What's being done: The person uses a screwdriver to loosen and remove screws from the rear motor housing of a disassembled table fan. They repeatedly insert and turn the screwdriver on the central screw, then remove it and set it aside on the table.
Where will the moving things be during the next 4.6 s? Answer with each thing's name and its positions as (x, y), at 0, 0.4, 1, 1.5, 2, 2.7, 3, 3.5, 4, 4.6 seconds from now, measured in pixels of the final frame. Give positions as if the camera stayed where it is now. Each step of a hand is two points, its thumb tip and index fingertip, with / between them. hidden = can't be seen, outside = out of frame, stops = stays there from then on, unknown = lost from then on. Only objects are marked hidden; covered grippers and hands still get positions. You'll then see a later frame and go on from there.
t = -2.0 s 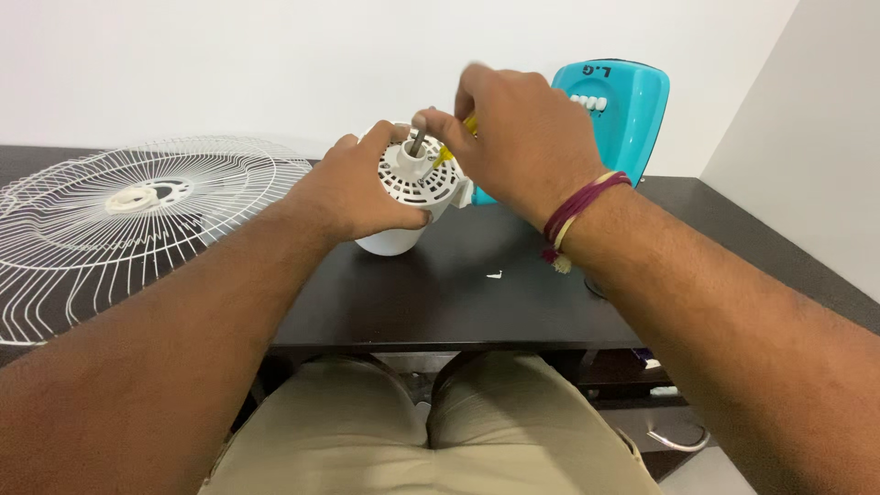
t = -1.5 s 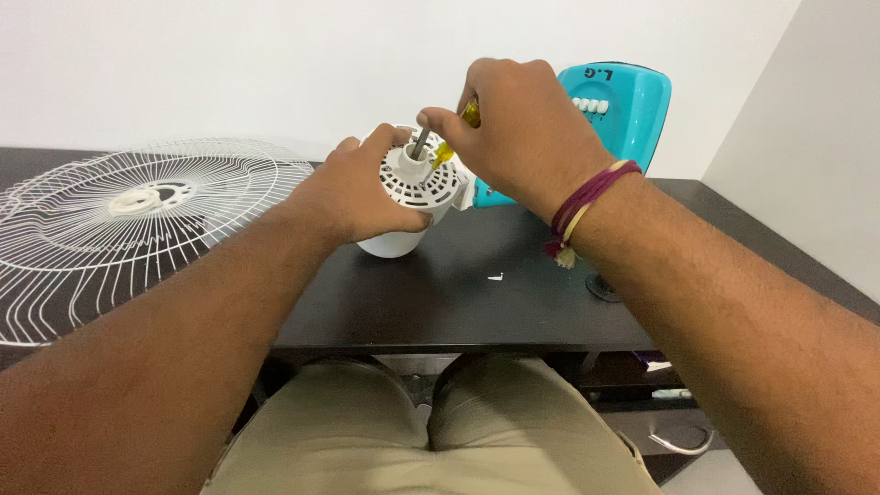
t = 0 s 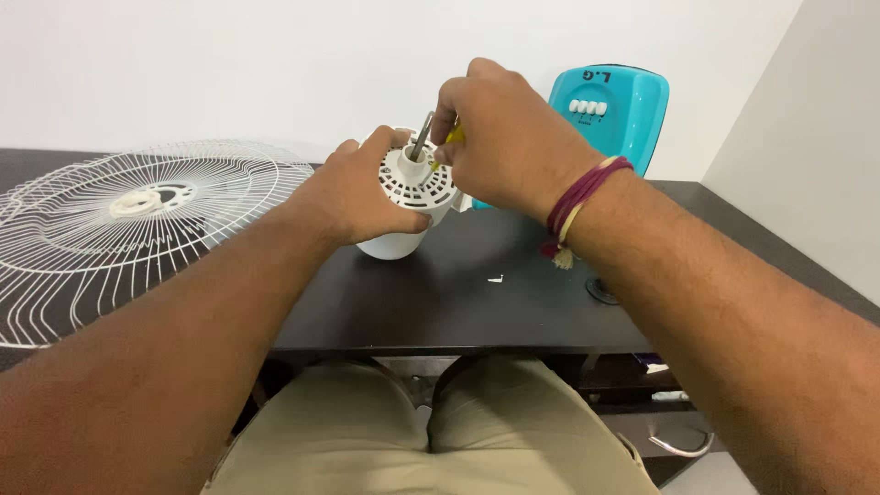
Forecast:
yellow-handled screwdriver: (454, 136) (458, 126) (467, 135) (450, 119) (446, 152) (455, 119) (457, 119) (461, 115) (448, 147) (459, 149)
right hand: (447, 156)/(452, 140) (413, 138)/(466, 130) (446, 142)/(458, 102) (419, 132)/(455, 116) (415, 116)/(476, 140) (434, 139)/(445, 116) (434, 135)/(450, 124) (434, 125)/(464, 117) (446, 124)/(473, 126) (454, 128)/(496, 143)

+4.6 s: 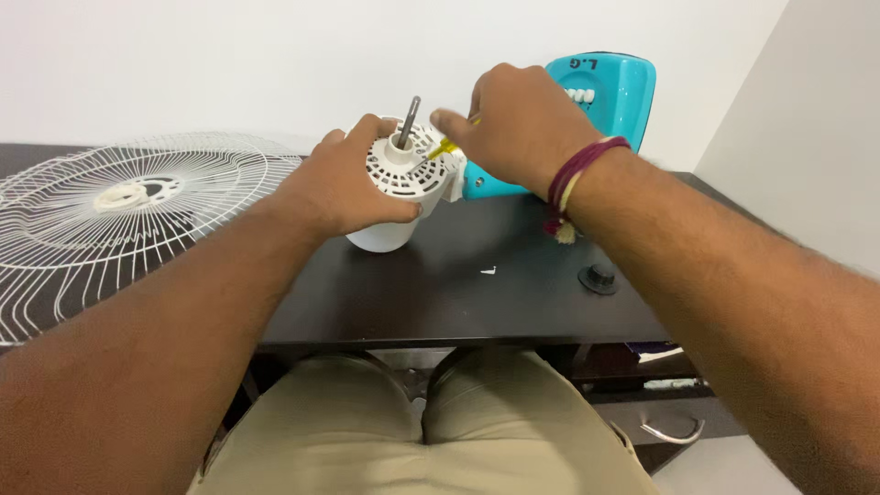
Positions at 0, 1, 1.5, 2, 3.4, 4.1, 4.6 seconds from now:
yellow-handled screwdriver: (448, 143) (443, 144) (434, 152) (425, 154) (432, 159) (450, 142) (436, 144)
right hand: (443, 122)/(485, 137) (438, 151)/(454, 135) (440, 151)/(448, 138) (435, 154)/(446, 139) (440, 157)/(462, 141) (448, 159)/(440, 143) (444, 163)/(435, 148)

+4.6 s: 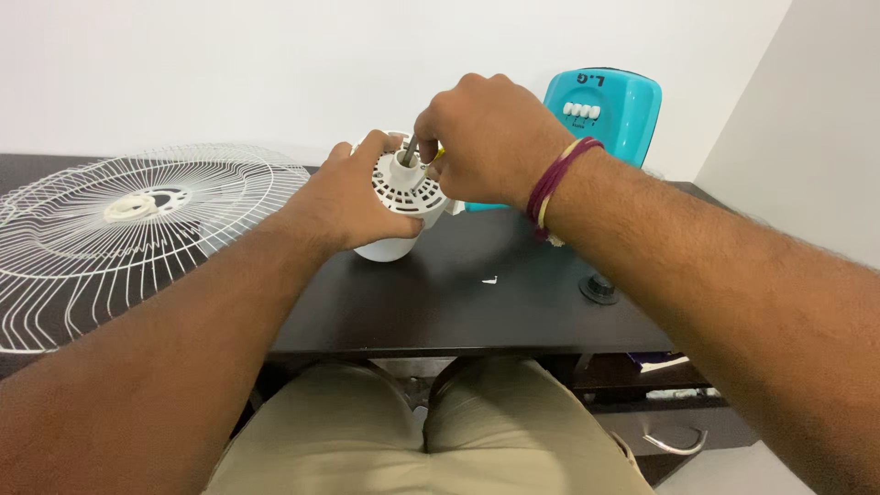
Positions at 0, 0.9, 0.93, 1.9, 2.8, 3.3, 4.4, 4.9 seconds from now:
yellow-handled screwdriver: (440, 153) hidden hidden hidden (455, 118) (449, 163) (425, 189) (480, 162)
left hand: (416, 235)/(396, 141) (415, 237)/(395, 143) (415, 237)/(395, 143) (419, 237)/(397, 145) (420, 233)/(397, 145) (420, 235)/(366, 130) stops
right hand: (448, 172)/(439, 157) (441, 151)/(433, 145) (442, 150)/(434, 145) (436, 151)/(438, 138) (460, 115)/(475, 115) (429, 189)/(439, 190) (419, 198)/(428, 186) (460, 172)/(462, 173)

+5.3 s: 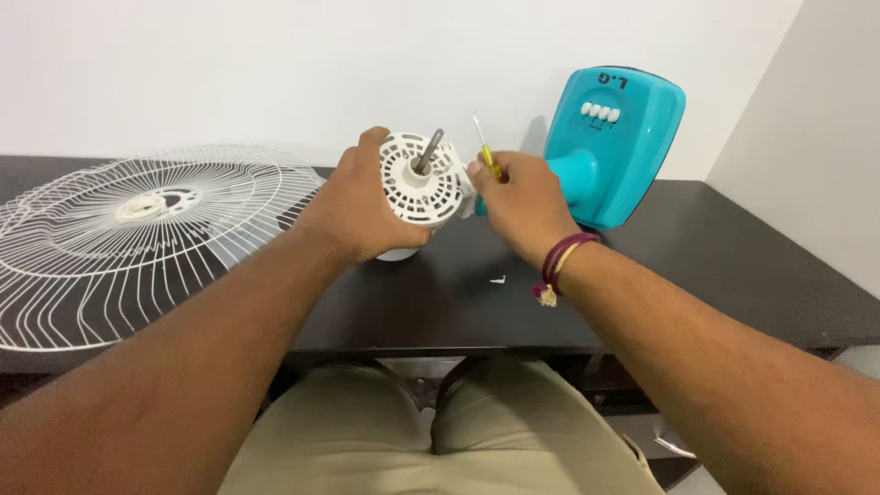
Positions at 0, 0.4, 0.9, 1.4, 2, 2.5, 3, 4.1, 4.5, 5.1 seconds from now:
yellow-handled screwdriver: (491, 161) (483, 171) (492, 188) (486, 168) (454, 166) (452, 160) (456, 162) (455, 166) (455, 168) (459, 128)
right hand: (474, 165)/(477, 175) (483, 176)/(482, 169) (478, 195)/(486, 181) (474, 177)/(479, 167) (464, 157)/(475, 151) (461, 152)/(474, 143) (461, 152)/(479, 148) (471, 159)/(476, 155) (473, 160)/(480, 153) (456, 141)/(451, 121)

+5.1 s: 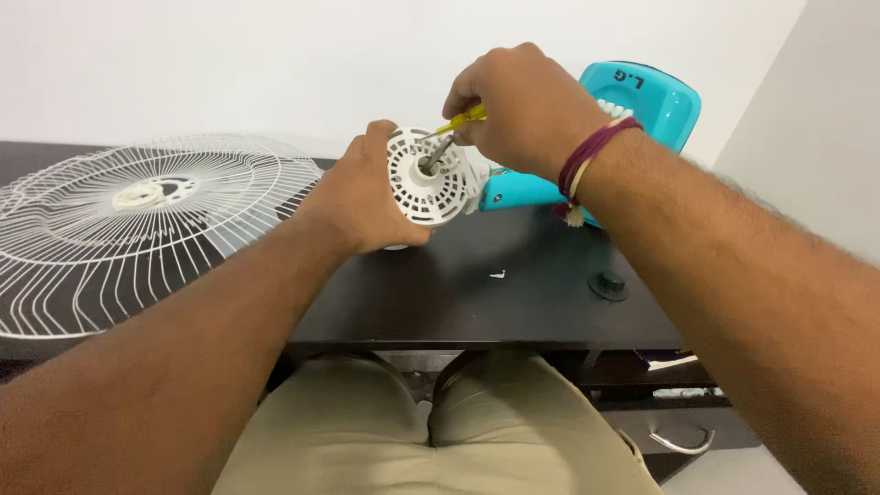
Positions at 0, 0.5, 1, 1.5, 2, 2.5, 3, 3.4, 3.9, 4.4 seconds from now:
yellow-handled screwdriver: (462, 120) (460, 125) (459, 127) (456, 125) (454, 126) (454, 127) (449, 121) (438, 123) (432, 133) (421, 138)
right hand: (459, 133)/(454, 113) (461, 138)/(452, 123) (461, 137)/(450, 126) (458, 133)/(449, 128) (460, 135)/(445, 127) (459, 135)/(445, 130) (461, 120)/(445, 116) (440, 127)/(442, 122) (446, 105)/(443, 107) (438, 105)/(447, 105)

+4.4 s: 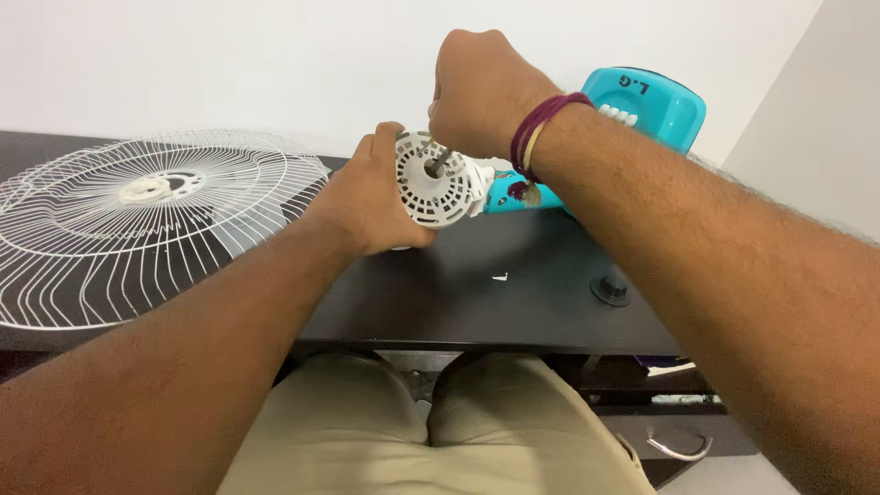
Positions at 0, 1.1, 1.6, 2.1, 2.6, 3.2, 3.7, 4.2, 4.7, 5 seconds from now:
yellow-handled screwdriver: (429, 138) (451, 133) (444, 145) (434, 146) (435, 146) (426, 147) (417, 162) (431, 146) stops
right hand: (447, 105)/(455, 105) (452, 146)/(444, 130) (447, 152)/(437, 141) (438, 153)/(436, 137) (442, 156)/(435, 144) (434, 149)/(426, 140) (423, 147)/(434, 141) (428, 157)/(433, 145) stops

